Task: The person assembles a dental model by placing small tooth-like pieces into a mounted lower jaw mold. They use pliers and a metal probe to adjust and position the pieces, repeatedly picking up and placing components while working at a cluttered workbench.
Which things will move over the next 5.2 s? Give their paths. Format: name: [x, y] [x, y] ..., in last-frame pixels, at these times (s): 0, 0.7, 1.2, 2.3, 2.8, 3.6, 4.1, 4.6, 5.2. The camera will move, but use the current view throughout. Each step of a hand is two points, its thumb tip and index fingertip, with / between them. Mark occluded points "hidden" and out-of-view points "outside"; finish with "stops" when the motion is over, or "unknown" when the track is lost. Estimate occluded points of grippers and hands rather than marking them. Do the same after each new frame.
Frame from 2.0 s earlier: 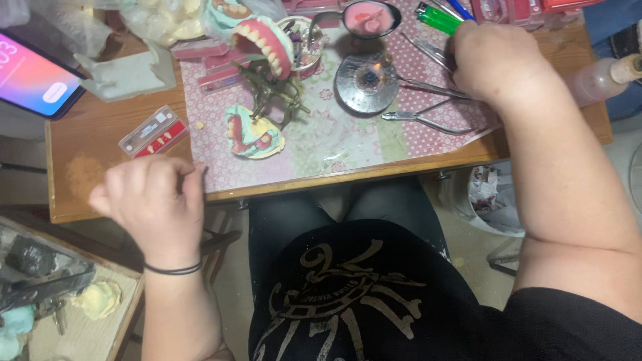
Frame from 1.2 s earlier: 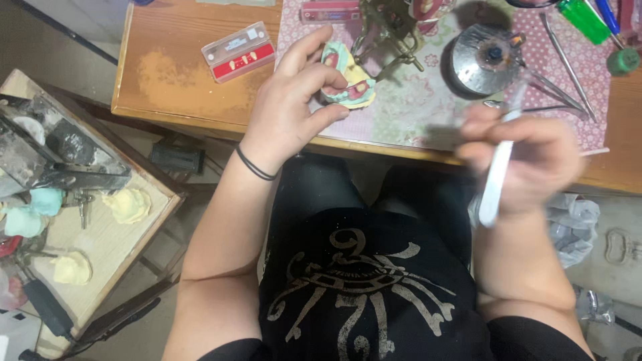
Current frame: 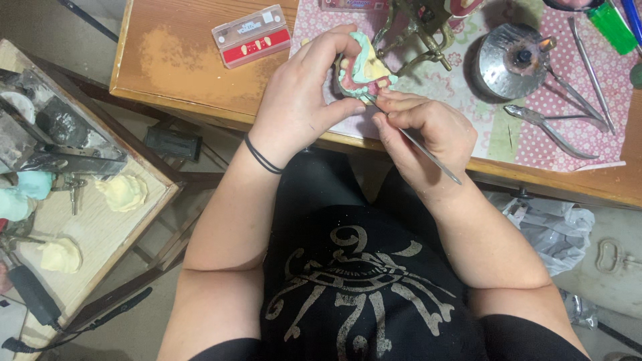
flat metal wax knife: [419, 146] [410, 158] [408, 161] [410, 154] [421, 151] [420, 145] [416, 156] [426, 154] [541, 198]
left hand: [358, 109]/[355, 55] [358, 107]/[356, 56] [357, 109]/[355, 56] [356, 110]/[354, 56] [358, 108]/[354, 58] [358, 109]/[355, 58] [354, 109]/[354, 61] [358, 109]/[354, 57] [370, 118]/[361, 53]
right hand: [375, 116]/[391, 125] [375, 118]/[390, 130] [372, 120]/[384, 132] [374, 109]/[388, 128] [376, 120]/[394, 129] [375, 111]/[388, 126] [371, 115]/[387, 131] [376, 121]/[393, 130] [515, 145]/[503, 135]

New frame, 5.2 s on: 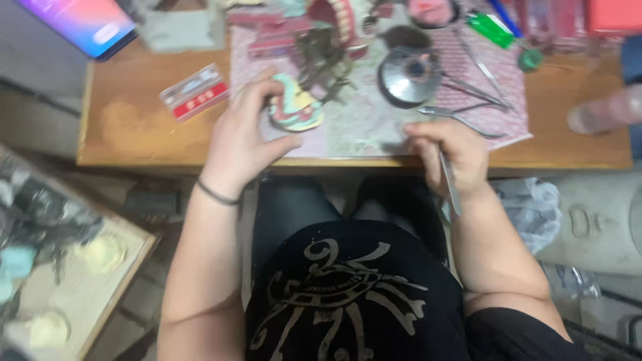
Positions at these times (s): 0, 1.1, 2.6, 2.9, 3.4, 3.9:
flat metal wax knife: [446, 175] [504, 71] stops
left hand: [304, 141]/[281, 91] [221, 130]/[220, 132] [295, 130]/[287, 116] [291, 129]/[284, 117] [290, 123]/[283, 115] [287, 117]/[281, 114]
right hand: [420, 137]/[410, 131] [504, 87]/[496, 95] [302, 115]/[307, 116] [307, 112]/[306, 112] [304, 122]/[294, 104] [305, 126]/[293, 110]

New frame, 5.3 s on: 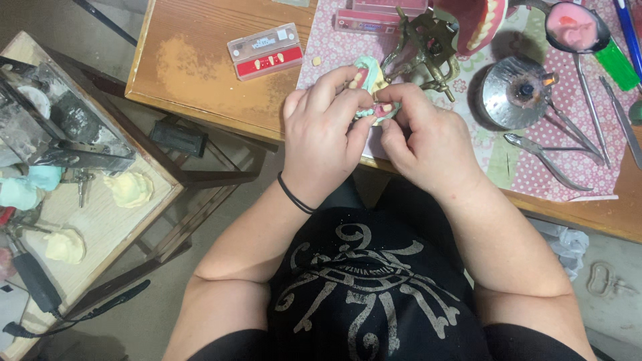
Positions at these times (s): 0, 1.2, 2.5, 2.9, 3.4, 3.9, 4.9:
red and black wire cutters: hidden hidden hidden hidden [546, 230] [558, 251] [541, 269]
wooden drawer: hidden hidden [596, 237] [573, 250] [554, 293] stops
small bent wire clasp: hidden hidden hidden [513, 187] [514, 234] [529, 244] [575, 266]
left hand: [372, 112]/[369, 105] [367, 113]/[369, 103] [477, 147]/[475, 153] [513, 178]/[504, 183] [511, 225]/[512, 224] [527, 243]/[523, 238] [577, 265]/[565, 254]
right hand: [392, 125]/[386, 97] [379, 123]/[381, 117] [588, 219]/[562, 231] [518, 256]/[518, 252] [521, 243]/[542, 246] [561, 283]/[565, 291] [507, 302]/[506, 274]

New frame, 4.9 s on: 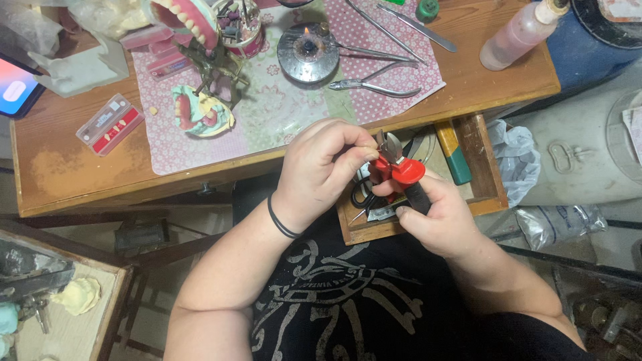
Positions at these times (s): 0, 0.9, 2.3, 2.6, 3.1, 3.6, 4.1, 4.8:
red and black wire cutters: [401, 170] [397, 171] [408, 171] [408, 174] [423, 151] hidden hidden hidden
small bent wire clasp: [379, 151] [372, 153] [380, 154] [381, 156] [353, 153] [365, 169] [372, 162] [370, 159]
left hand: [376, 149]/[370, 147] [368, 146]/[362, 148] [380, 154]/[365, 157] [380, 156]/[368, 157] [351, 147]/[356, 151] [364, 165]/[356, 161] [365, 167]/[368, 158] [372, 166]/[372, 157]
right hand: [396, 213]/[378, 190] [400, 206]/[382, 193] [392, 195]/[387, 186] [390, 195]/[388, 183] [427, 180]/[438, 145] [367, 172]/[367, 166] [372, 169]/[375, 165] [370, 160]/[368, 157]

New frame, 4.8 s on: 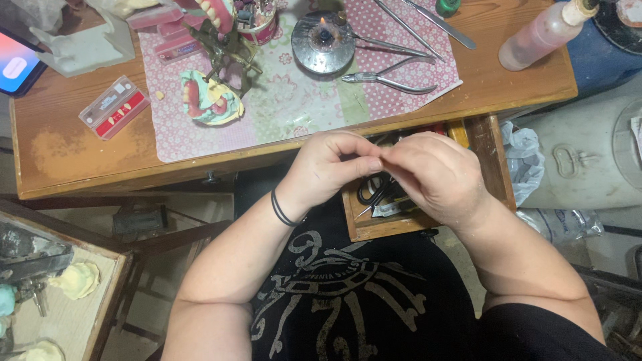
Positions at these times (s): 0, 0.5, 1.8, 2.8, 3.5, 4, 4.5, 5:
silver pliers: [382, 77] [382, 77] [382, 77] [384, 96] [237, 135] [210, 166] [264, 159] [263, 161]
wooden drawer: [427, 182] [427, 182] [424, 171] [414, 138] stops
small bent wire clasp: [382, 157] [379, 160] [365, 158] [243, 164] [217, 170] [226, 172] [234, 174] [236, 174]
left hand: [383, 165]/[383, 155] [374, 150]/[378, 145] [364, 152]/[356, 156] [239, 167]/[236, 174] [192, 180]/[198, 173] [233, 178]/[234, 173] [236, 183]/[235, 186] [242, 179]/[240, 183]
right hand: [383, 159]/[382, 155] [387, 151]/[389, 152] [437, 208]/[448, 200] [373, 118]/[360, 129] [221, 162]/[225, 159] [206, 169]/[214, 167] [296, 149]/[270, 157] [284, 143]/[275, 154]

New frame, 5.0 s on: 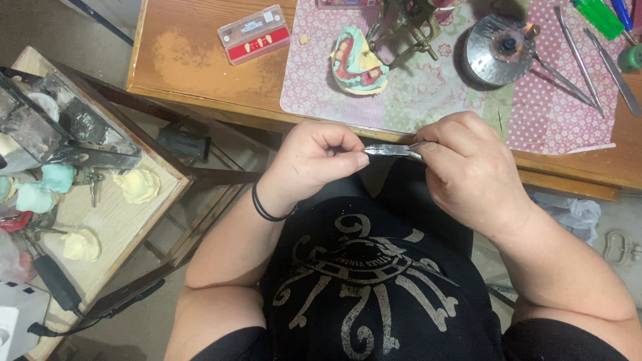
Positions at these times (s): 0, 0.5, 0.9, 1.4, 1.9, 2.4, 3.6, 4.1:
silver pliers: [401, 150] [401, 151] [402, 152] [414, 153] [412, 168] [416, 175] [441, 169] [448, 166]
small bent wire clasp: [365, 152] [365, 152] [366, 152] [374, 156] [375, 172] [380, 173] [415, 143] [426, 143]
left hand: [367, 159]/[361, 161] [367, 159]/[360, 162] [366, 157]/[361, 162] [370, 184]/[371, 175] [380, 182]/[381, 187] [387, 184]/[378, 192] [406, 153]/[410, 143] [416, 137]/[419, 136]
right hand: [437, 142]/[420, 149] [434, 142]/[420, 150] [437, 143]/[430, 156] [439, 148]/[447, 160] [437, 148]/[444, 166] [446, 174]/[448, 181] [451, 202]/[446, 213] [456, 204]/[429, 207]

